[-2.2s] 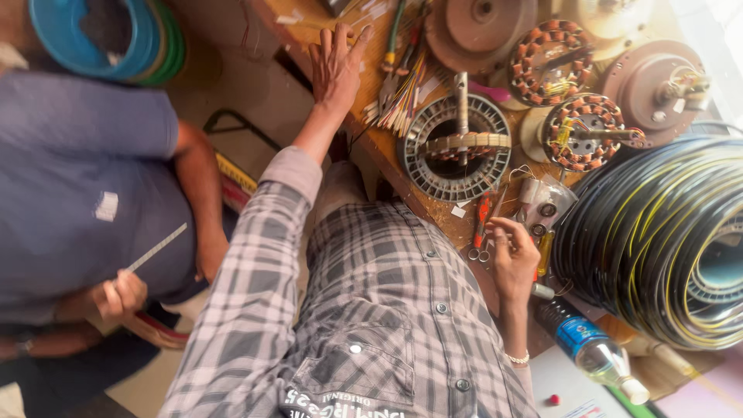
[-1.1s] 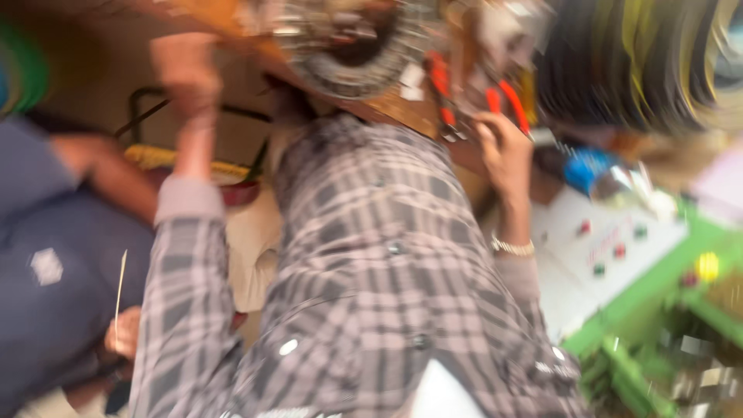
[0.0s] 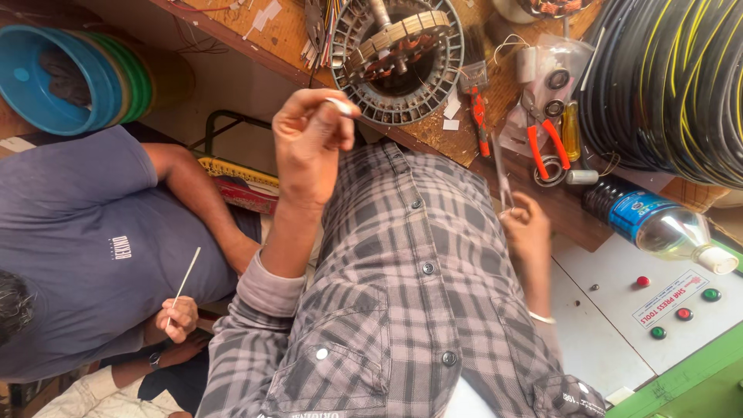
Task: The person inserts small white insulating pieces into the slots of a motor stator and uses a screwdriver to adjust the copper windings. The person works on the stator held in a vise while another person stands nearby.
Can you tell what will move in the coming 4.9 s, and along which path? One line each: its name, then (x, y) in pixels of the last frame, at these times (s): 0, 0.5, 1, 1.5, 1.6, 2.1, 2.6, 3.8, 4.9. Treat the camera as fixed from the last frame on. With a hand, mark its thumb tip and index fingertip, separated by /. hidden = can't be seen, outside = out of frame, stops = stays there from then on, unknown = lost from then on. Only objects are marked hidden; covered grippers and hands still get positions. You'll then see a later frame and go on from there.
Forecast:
steel scissors: (503, 180) (486, 170) (452, 173) (439, 172) (439, 171) (492, 123) (474, 112) stops
small white insulating piece: (339, 106) (453, 120) (436, 128) (424, 127) (422, 128) (393, 121) (399, 164) (384, 174) (379, 163)
left hand: (333, 107)/(340, 97) (448, 114)/(451, 108) (432, 115)/(434, 116) (420, 115)/(423, 118) (419, 116)/(421, 120) (388, 132)/(391, 105) (388, 163)/(391, 155) (376, 175)/(372, 172) (375, 165)/(372, 157)
right hand: (501, 212)/(512, 192) (468, 240)/(452, 192) (461, 247)/(433, 202) (456, 239)/(429, 203) (451, 239)/(429, 206) (481, 170)/(490, 146) (440, 178)/(426, 140) (388, 176)/(390, 161) (379, 158)/(385, 147)

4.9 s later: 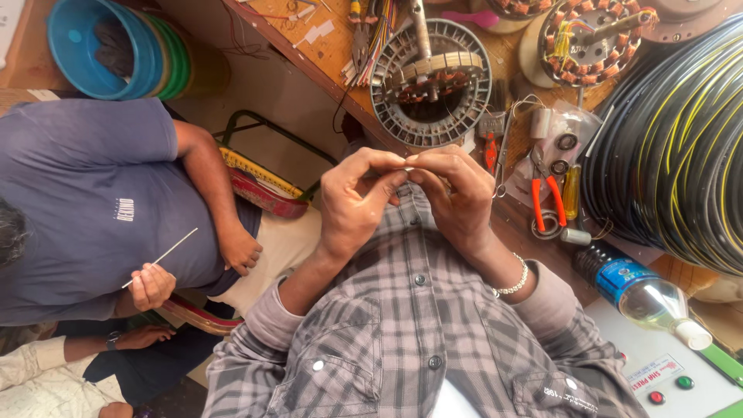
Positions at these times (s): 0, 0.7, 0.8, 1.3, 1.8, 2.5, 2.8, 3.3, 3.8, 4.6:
small white insulating piece: (407, 170) (400, 183) (401, 183) (404, 177) (394, 180) (397, 206) (404, 200) (463, 90) (449, 74) (450, 83)
left hand: (402, 172)/(402, 163) (389, 188)/(392, 181) (394, 187)/(396, 181) (401, 177)/(397, 177) (388, 185)/(385, 180) (395, 219)/(388, 203) (384, 207)/(391, 195) (420, 119)/(407, 76) (432, 77)/(446, 37) (432, 89)/(436, 58)
right hand: (408, 166)/(417, 156) (403, 196)/(404, 190) (403, 190)/(407, 184) (409, 174)/(408, 168) (398, 188)/(401, 177) (405, 197)/(409, 193) (399, 199)/(404, 196) (471, 89)/(474, 81) (462, 76)/(458, 74) (458, 86)/(464, 78)

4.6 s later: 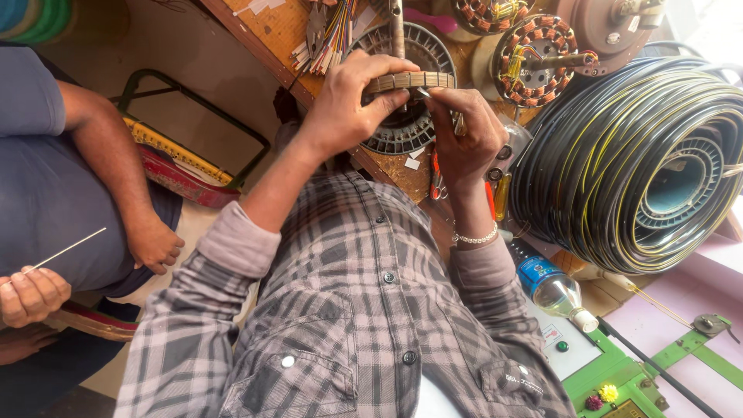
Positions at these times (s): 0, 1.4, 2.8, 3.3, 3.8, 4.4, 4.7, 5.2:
small white insulating piece: (424, 93) (409, 81) (412, 85) (414, 85) (412, 87) hidden hidden hidden
left hand: (405, 96)/(414, 65) (410, 92)/(408, 39) (402, 92)/(412, 60) (393, 94)/(413, 61) (402, 97)/(414, 64) (404, 96)/(404, 61) (400, 97)/(404, 74) (404, 101)/(404, 72)
right hand: (430, 97)/(440, 91) (424, 99)/(413, 84) (422, 95)/(424, 86) (422, 103)/(418, 83) (423, 105)/(412, 87) (415, 98)/(407, 91) (421, 101)/(413, 92) (420, 105)/(412, 95)

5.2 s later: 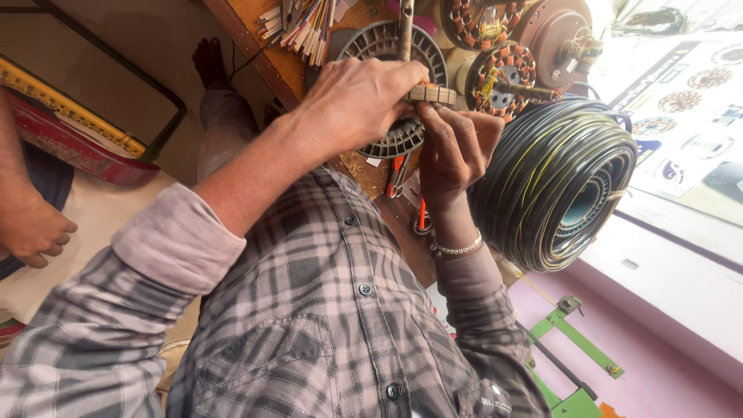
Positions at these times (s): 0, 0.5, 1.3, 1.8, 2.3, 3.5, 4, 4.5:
motor stator with copper windings and shaft: (423, 93) (399, 91) (386, 108) (383, 108) (383, 115) (384, 119) (384, 118) (410, 86)
left hand: (409, 105)/(418, 75) (409, 136)/(407, 60) (396, 122)/(383, 88) (394, 131)/(379, 84) (395, 131)/(375, 93) (397, 131)/(378, 101) (396, 133)/(377, 102) (406, 109)/(421, 69)
right hand: (425, 115)/(425, 106) (408, 113)/(436, 65) (391, 130)/(415, 91) (394, 122)/(417, 85) (397, 131)/(411, 96) (405, 131)/(414, 101) (409, 136)/(414, 103) (425, 116)/(444, 103)

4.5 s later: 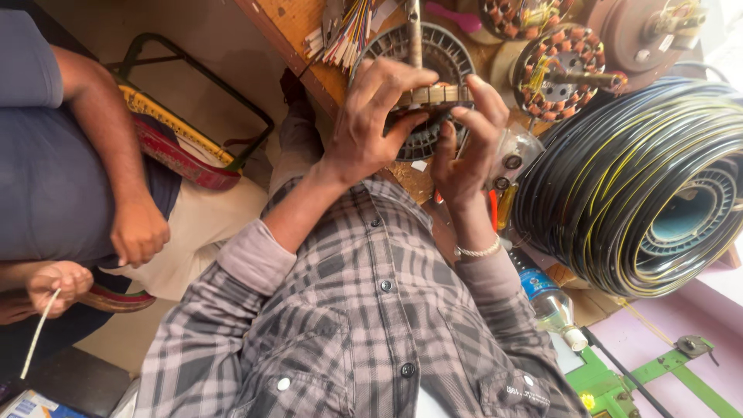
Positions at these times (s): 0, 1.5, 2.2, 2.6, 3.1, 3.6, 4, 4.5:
motor stator with copper windings and shaft: (425, 95) (428, 122) (427, 125) (432, 101) (437, 89) (456, 103) (462, 87) (442, 86)
left hand: (424, 117)/(426, 79) (430, 133)/(421, 102) (441, 145)/(426, 107) (446, 121)/(432, 85) (424, 108)/(426, 80) unknown
right hand: (446, 122)/(461, 106) (479, 131)/(481, 106) (441, 117)/(444, 101) (468, 93)/(466, 79) (465, 130)/(499, 93) (425, 207)/(419, 183) (508, 177)/(513, 159) (446, 126)/(457, 100)

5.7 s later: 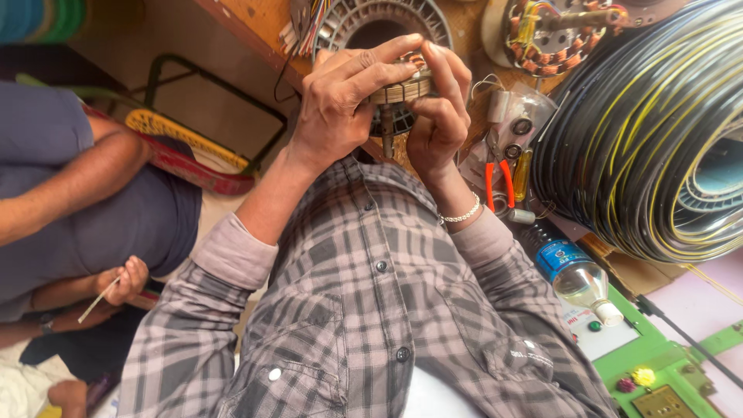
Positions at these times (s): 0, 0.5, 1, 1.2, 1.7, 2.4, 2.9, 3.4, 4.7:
motor stator with copper windings and shaft: (397, 85) (399, 81) (401, 78) (401, 80) (404, 72) (394, 67) stops
steel scissors: (457, 148) (457, 148) (457, 148) (457, 148) (457, 148) (457, 148) (457, 148) (475, 144) (448, 199)
small white insulating piece: hidden hidden hidden hidden hidden hidden hidden (273, 52) (372, 150)
left hand: (382, 88)/(412, 71) (389, 110)/(398, 35) (392, 99)/(392, 68) (389, 96)/(393, 64) (387, 79)/(400, 43) (252, 57)/(227, 26) (278, 3)/outside (261, 57)/(271, 53) (362, 145)/(366, 123)
right hand: (419, 90)/(417, 106) (436, 101)/(457, 40) (425, 102)/(403, 36) (423, 99)/(405, 33) (422, 90)/(407, 15) (489, 154)/(480, 147) (479, 182)/(476, 172) (471, 181)/(474, 172) (419, 273)/(411, 216)

